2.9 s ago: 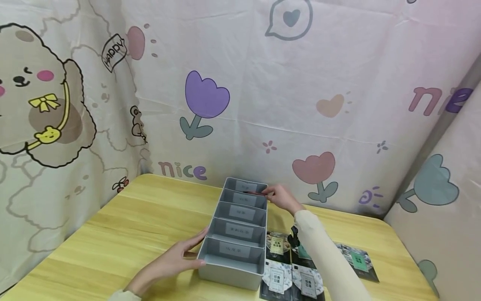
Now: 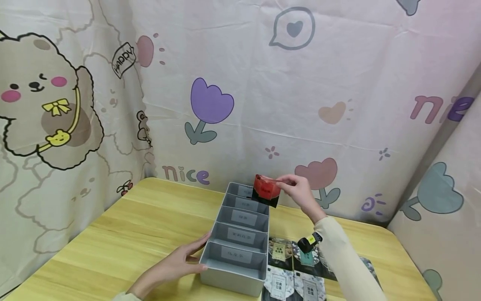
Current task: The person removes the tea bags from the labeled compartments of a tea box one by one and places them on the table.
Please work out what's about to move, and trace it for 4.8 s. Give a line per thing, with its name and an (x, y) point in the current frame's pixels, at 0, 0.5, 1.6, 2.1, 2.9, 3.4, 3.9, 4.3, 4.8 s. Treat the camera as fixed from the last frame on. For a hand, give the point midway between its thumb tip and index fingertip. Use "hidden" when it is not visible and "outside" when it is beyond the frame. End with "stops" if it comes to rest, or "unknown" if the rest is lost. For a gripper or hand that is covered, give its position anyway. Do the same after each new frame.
red and black tea bag: (266, 190) (274, 204) (275, 233) (288, 240) (333, 275) (346, 284) (348, 291) (346, 294) (346, 296)
right hand: (273, 184) (280, 195) (281, 225) (293, 232) (336, 264) (347, 271) (347, 278) (345, 282) (345, 285)

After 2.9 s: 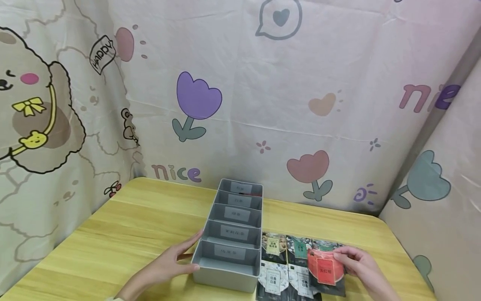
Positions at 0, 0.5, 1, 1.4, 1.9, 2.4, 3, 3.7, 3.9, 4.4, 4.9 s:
red and black tea bag: (325, 271) (340, 280) (343, 287) (341, 290) (340, 292) (339, 291) (332, 293) stops
right hand: (330, 257) (340, 263) (341, 270) (339, 274) (339, 277) (339, 276) (338, 267) (300, 233) (289, 216) (266, 200) (257, 193)

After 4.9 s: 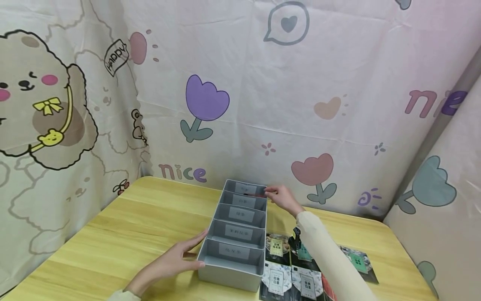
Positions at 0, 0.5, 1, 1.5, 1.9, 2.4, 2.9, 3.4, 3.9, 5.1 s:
red and black tea bag: (255, 195) (254, 195) (254, 195) (254, 194) (255, 193) (257, 188) (256, 196) (261, 203) (269, 219) (302, 245)
right hand: (261, 194) (257, 199) (257, 199) (257, 197) (257, 194) (262, 187) (260, 187) (266, 194) (275, 208) (307, 234)

